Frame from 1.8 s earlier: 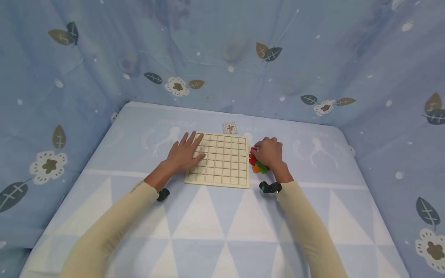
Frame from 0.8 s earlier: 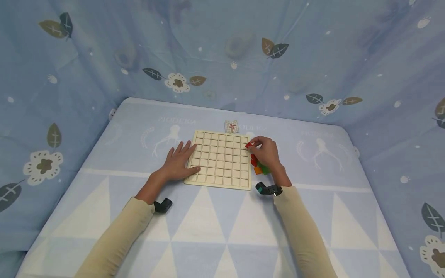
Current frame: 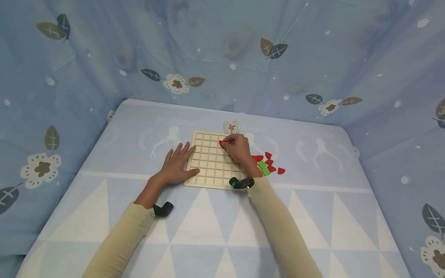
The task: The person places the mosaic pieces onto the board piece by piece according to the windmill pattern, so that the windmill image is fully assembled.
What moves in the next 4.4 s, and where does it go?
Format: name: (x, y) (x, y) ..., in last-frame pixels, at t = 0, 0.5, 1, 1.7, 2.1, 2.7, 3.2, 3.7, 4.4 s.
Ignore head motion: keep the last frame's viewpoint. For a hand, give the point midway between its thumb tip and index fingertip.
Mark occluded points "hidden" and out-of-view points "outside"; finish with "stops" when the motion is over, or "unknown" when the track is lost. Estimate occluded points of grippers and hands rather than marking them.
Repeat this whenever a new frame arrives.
right hand: (220, 142) (220, 143) (221, 142) (233, 143) (222, 144) stops

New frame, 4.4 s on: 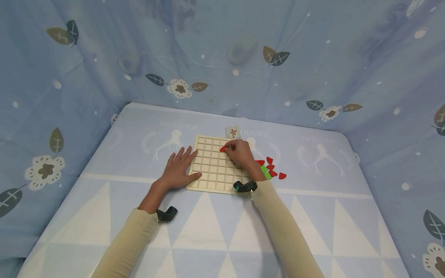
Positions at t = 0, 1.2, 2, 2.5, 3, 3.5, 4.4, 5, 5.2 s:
red quarter-circle mosaic piece: (270, 160) (269, 160) (247, 155) (225, 155) stops
right hand: (223, 147) (269, 161) (246, 154) (224, 154) (223, 154) (221, 157) (245, 156) (260, 163) (259, 164)

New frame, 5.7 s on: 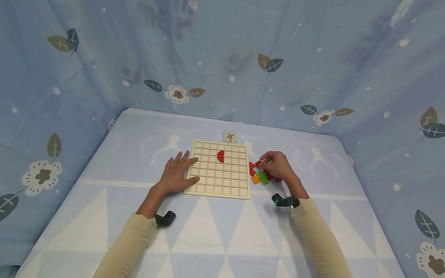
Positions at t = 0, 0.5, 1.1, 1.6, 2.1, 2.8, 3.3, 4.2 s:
red quarter-circle mosaic piece: (258, 163) (245, 156) (231, 158) (228, 160) stops
right hand: (257, 163) (242, 157) (231, 156) (227, 158) (229, 157) (250, 163) (267, 174) (265, 179)

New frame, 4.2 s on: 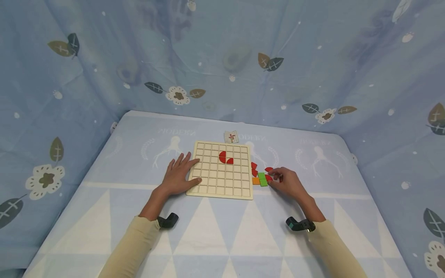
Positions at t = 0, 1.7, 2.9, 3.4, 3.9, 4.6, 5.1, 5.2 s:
red quarter-circle mosaic piece: (269, 178) (247, 162) (236, 161) stops
right hand: (267, 180) (243, 165) (233, 162) (232, 160) (230, 161) (234, 161) (249, 166) (253, 167)

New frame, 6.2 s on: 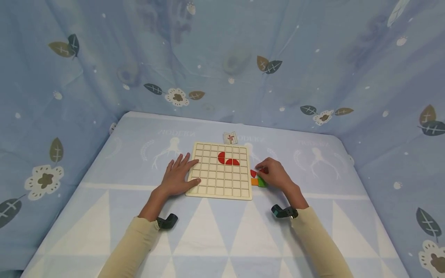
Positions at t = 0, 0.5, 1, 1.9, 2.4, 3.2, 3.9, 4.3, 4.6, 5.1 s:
red quarter-circle mosaic piece: (253, 174) (255, 174) (256, 167) (240, 163) (231, 166) stops
red quarter-circle mosaic piece: (268, 170) (268, 170) (268, 170) (268, 170) (268, 170) (268, 170) (268, 169) (268, 169) (267, 169) (259, 165)
right hand: (255, 171) (251, 175) (251, 168) (235, 164) (230, 165) (231, 168) (259, 167) (266, 170) (266, 170) (254, 166)

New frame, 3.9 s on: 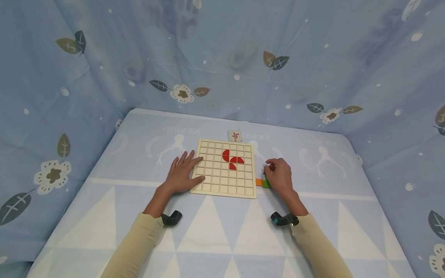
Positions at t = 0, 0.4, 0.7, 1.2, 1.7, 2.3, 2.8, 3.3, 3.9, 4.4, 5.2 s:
red quarter-circle mosaic piece: (273, 168) (273, 168) (272, 168) (264, 163) (240, 172) (233, 173) stops
right hand: (264, 165) (271, 169) (271, 169) (259, 164) (240, 171) (232, 172) (231, 172) (232, 173) (247, 176) (269, 177) (283, 179)

